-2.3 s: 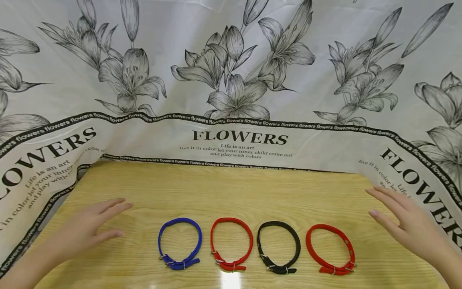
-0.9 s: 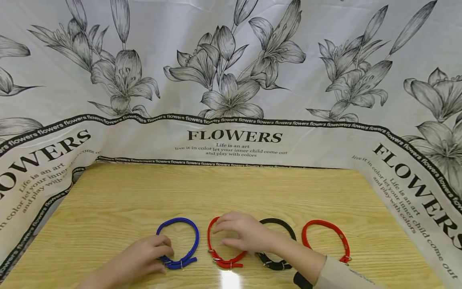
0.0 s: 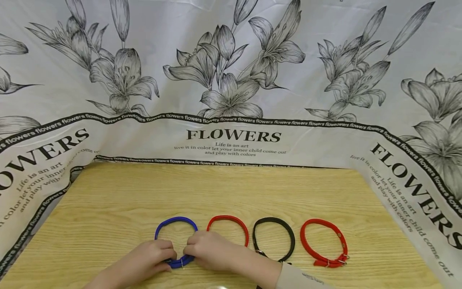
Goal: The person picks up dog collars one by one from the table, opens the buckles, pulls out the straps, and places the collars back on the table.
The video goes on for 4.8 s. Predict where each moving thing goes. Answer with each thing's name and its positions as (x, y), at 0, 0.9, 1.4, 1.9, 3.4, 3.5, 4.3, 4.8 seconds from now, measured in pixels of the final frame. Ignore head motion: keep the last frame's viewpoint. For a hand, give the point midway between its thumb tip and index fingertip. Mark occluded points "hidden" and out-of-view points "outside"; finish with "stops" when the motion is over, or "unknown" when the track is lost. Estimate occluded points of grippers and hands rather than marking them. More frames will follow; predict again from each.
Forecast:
blue dog collar: (179, 218) (187, 204) (200, 228) (209, 242) (223, 244) (223, 245) (219, 248) (217, 251)
left hand: (183, 264) (192, 240) (205, 230) (212, 228) (217, 218) (216, 218) (209, 208) (210, 208)
right hand: (198, 255) (205, 231) (218, 222) (218, 222) (224, 218) (223, 217) (225, 212) (225, 212)

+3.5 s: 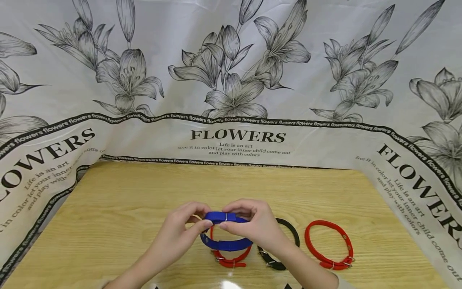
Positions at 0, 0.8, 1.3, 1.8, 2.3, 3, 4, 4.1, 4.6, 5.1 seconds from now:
blue dog collar: (227, 246) (223, 249) (221, 252) (214, 237) (214, 232) (215, 240) (212, 241) (212, 242) (214, 244) (218, 244)
left hand: (220, 219) (214, 208) (214, 208) (224, 216) (228, 220) (223, 222) (219, 226) stops
right hand: (227, 218) (230, 213) (230, 212) (245, 198) (231, 217) (240, 215) (246, 214) stops

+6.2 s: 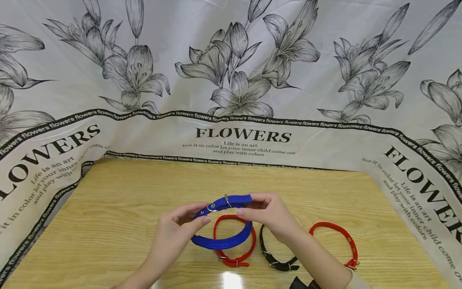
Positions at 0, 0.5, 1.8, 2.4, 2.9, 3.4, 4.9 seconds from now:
blue dog collar: (223, 244) (227, 245) (230, 248) (232, 249) (236, 238) (235, 214) (242, 170)
left hand: (218, 212) (214, 214) (228, 216) (223, 212) (211, 200) (190, 181) (185, 162)
right hand: (243, 210) (253, 202) (239, 213) (247, 209) (264, 199) (283, 181) (316, 168)

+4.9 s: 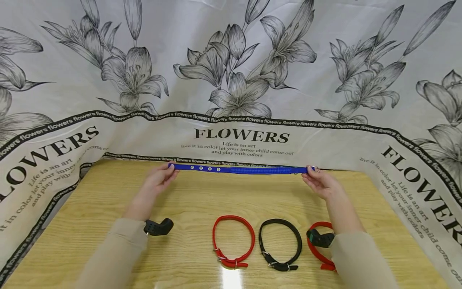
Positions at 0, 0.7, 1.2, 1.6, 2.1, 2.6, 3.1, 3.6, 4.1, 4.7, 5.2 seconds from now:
left hand: (184, 163) (190, 165) (191, 171) (191, 167) (192, 169) (209, 187) (225, 228) (233, 259) (238, 263) (237, 264) (238, 260)
right hand: (314, 168) (305, 172) (307, 178) (304, 178) (303, 173) (291, 178) (270, 211) (251, 246) (244, 263) (245, 263) (245, 256)

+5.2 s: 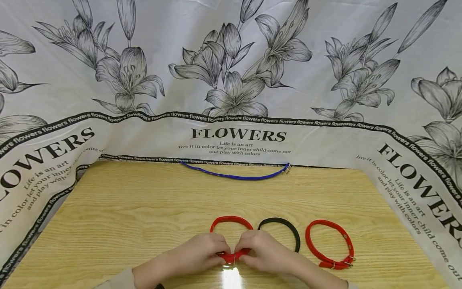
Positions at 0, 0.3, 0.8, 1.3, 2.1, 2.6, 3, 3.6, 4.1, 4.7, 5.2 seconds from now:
red dog collar: (232, 218) (233, 223) (233, 232) (233, 239) (233, 250) (235, 251) (236, 250) (236, 255) (233, 255) (226, 231) (227, 241)
left hand: (236, 260) (236, 251) (236, 238) (239, 236) (239, 235) (238, 235) (238, 230) (234, 222) (234, 221) (240, 228) (237, 225)
right hand: (243, 256) (244, 248) (249, 236) (248, 232) (239, 231) (242, 231) (243, 228) (245, 222) stops

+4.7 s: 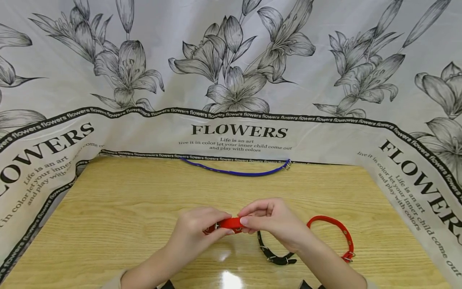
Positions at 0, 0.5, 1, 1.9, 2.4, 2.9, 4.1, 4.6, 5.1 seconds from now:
red dog collar: (227, 227) (227, 237) (225, 239) (216, 244) (220, 246) (221, 250) (228, 243) (229, 245) (229, 248)
left hand: (241, 225) (238, 222) (234, 224) (227, 224) (224, 214) (224, 212) (224, 214) (223, 214) (222, 220)
right hand: (246, 219) (246, 217) (251, 214) (256, 213) (249, 220) (243, 223) (254, 216) stops

